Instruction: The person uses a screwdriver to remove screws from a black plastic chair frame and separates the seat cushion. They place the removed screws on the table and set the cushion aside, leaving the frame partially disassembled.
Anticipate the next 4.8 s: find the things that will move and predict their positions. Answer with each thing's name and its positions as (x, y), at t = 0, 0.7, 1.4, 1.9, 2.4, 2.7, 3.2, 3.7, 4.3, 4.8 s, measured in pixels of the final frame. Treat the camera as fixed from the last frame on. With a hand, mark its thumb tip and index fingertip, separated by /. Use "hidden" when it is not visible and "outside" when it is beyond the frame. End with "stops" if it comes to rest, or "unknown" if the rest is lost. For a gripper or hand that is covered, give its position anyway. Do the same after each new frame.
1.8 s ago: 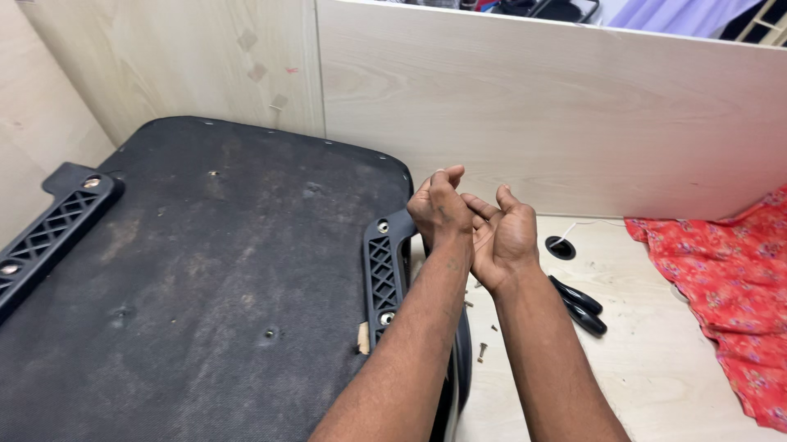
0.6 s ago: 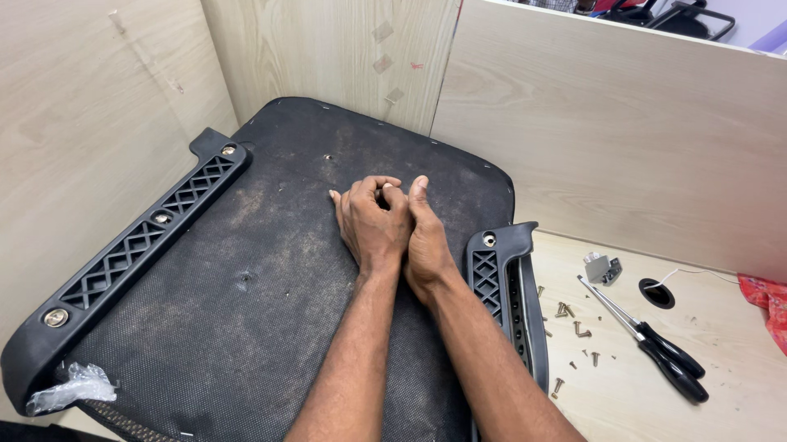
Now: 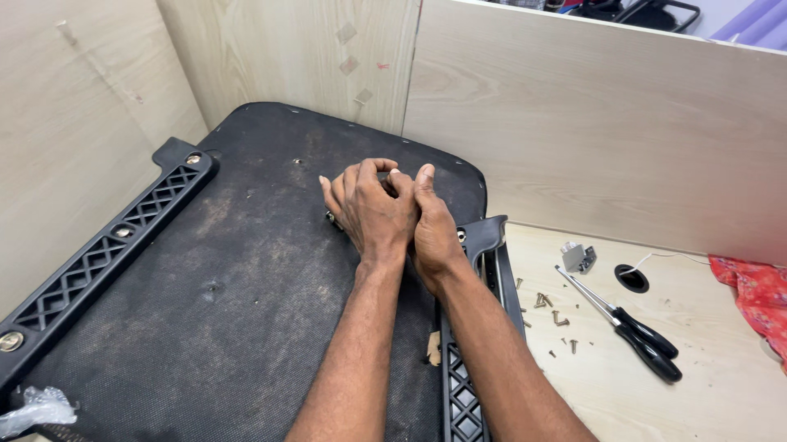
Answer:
long black-handled screwdriver: (627, 334) (627, 334) (627, 334) (627, 334) (641, 337) (632, 348) (639, 323) (634, 301) (636, 263) (576, 244)
left hand: (397, 174)/(394, 173) (547, 166)/(537, 164) (601, 247)/(591, 241) (611, 315)/(601, 304) (617, 326)/(605, 316) (619, 326)/(608, 318) (617, 295)/(586, 278) (613, 249)/(621, 267) (563, 250)/(559, 250) (432, 295)/(433, 267)
right hand: (431, 172)/(377, 184) (589, 165)/(524, 168) (609, 249)/(589, 252) (624, 340)/(646, 328) (640, 358)/(662, 348) (641, 364)/(652, 351) (650, 335)/(646, 325) (642, 321)/(649, 301) (658, 255)/(634, 251) (562, 241)/(562, 232)

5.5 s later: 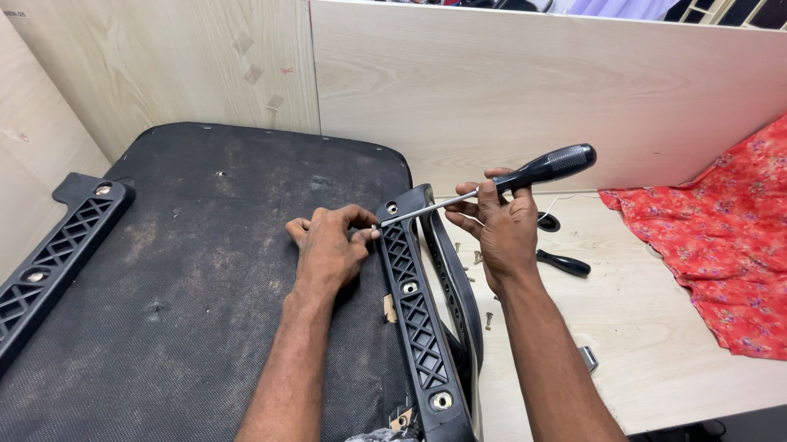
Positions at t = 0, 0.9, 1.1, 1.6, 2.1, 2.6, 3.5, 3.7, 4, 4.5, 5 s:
long black-handled screwdriver: (499, 184) (501, 170) (515, 161) (530, 172) (548, 318) (567, 303) (554, 321) stops
black plastic lattice armrest: (412, 291) (412, 291) (412, 291) (412, 291) (412, 291) (412, 291) (412, 291) (412, 291) (412, 291) (426, 305) (426, 307)
long metal bolt: (373, 231) (374, 223) (389, 222) (446, 217) hidden hidden hidden hidden (494, 263) hidden hidden
left hand: (375, 234)/(377, 227) (370, 224)/(377, 219) (385, 223)/(394, 214) (451, 223)/(453, 213) (557, 286)/(549, 281) (545, 315)/(529, 313) (534, 270)/(519, 275) (506, 254)/(497, 257) (477, 250)/(478, 253) (455, 264)/(459, 261) (467, 266)/(462, 256)
right hand: (485, 180)/(485, 172) (453, 173)/(483, 152) (459, 168)/(466, 159) (522, 193)/(505, 198) (531, 328)/(519, 336) (541, 327)/(536, 336) (535, 277)/(523, 271) (514, 259)/(506, 252) (486, 265)/(483, 255) (449, 285)/(428, 305) (434, 284)/(447, 333)

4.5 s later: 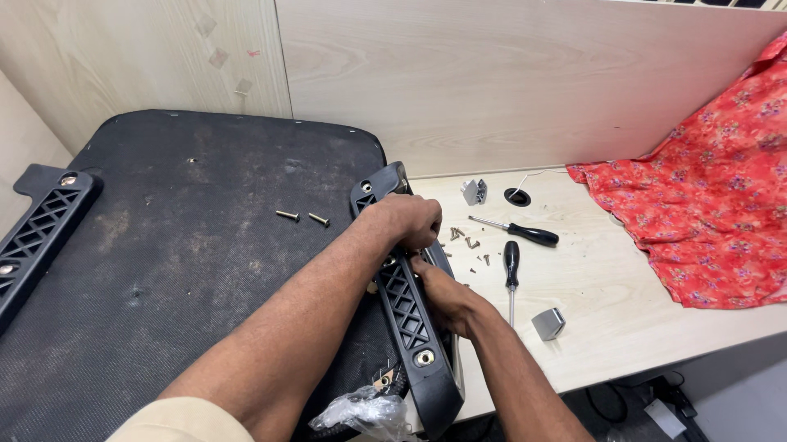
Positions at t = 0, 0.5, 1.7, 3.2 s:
black plastic lattice armrest: (397, 280) (396, 281) (396, 275) (403, 317)
left hand: (422, 239)/(427, 235) (433, 239)/(430, 231) (447, 235)/(434, 235) (421, 222)/(421, 221)
right hand: (417, 259)/(399, 280) (401, 258)/(416, 303) (398, 254)/(415, 301) (413, 293)/(428, 341)

